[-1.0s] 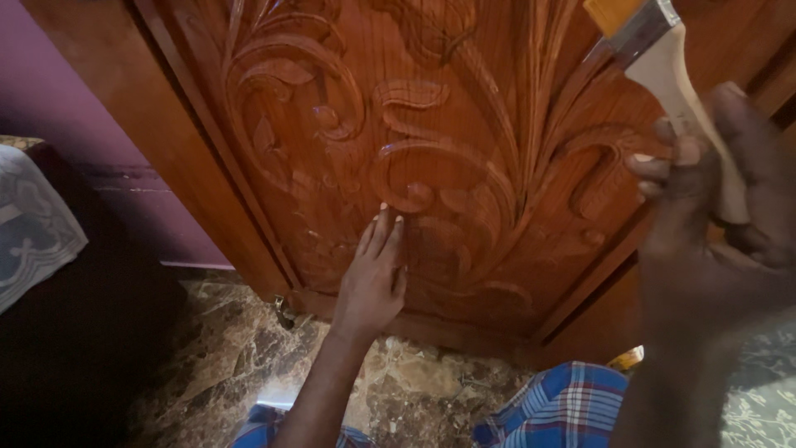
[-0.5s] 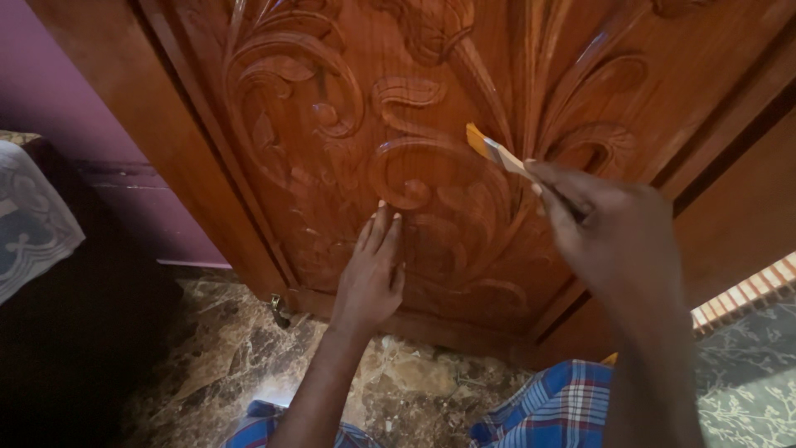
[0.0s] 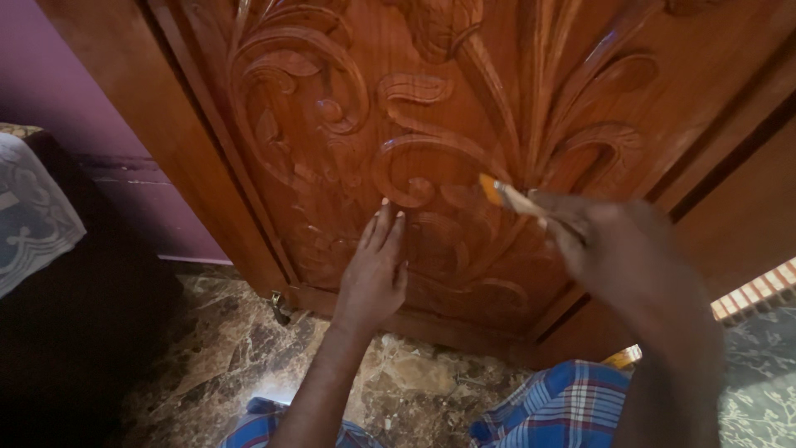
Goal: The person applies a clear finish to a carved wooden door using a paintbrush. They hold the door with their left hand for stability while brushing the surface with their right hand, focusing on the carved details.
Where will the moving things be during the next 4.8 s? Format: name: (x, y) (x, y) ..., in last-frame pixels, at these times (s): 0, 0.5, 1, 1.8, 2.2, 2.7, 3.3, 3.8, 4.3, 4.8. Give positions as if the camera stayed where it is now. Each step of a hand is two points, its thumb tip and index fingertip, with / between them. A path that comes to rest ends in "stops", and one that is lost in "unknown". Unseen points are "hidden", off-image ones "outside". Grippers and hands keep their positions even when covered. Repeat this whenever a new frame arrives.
wooden paintbrush with orange bristles: (522, 204) (534, 187) (513, 210) (523, 232) (512, 269) (510, 284) (506, 210) (496, 216) (505, 273) (511, 230)
right hand: (552, 232)/(536, 211) (559, 242)/(559, 222) (544, 263)/(537, 240) (538, 279)/(537, 252) (530, 307)/(523, 283) (523, 298)/(513, 279) (526, 256)/(523, 241) (533, 271)/(513, 237) (526, 309)/(515, 285) (531, 268)/(528, 245)

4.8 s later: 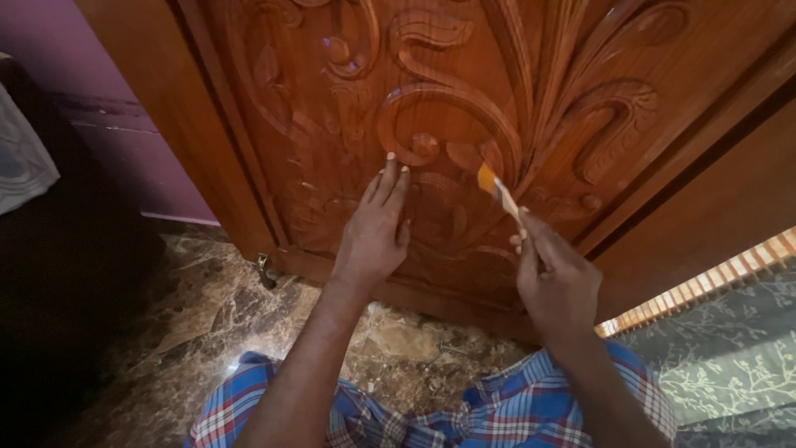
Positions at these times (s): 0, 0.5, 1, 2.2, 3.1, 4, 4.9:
wooden paintbrush with orange bristles: (507, 200) (471, 181) (487, 205) (471, 181) (488, 201) (498, 188) (469, 173)
right hand: (524, 239)/(523, 215) (499, 233)/(487, 206) (513, 259)/(504, 224) (494, 236)/(484, 213) (503, 233)/(503, 208) (518, 223)/(523, 192) (485, 227)/(479, 199)

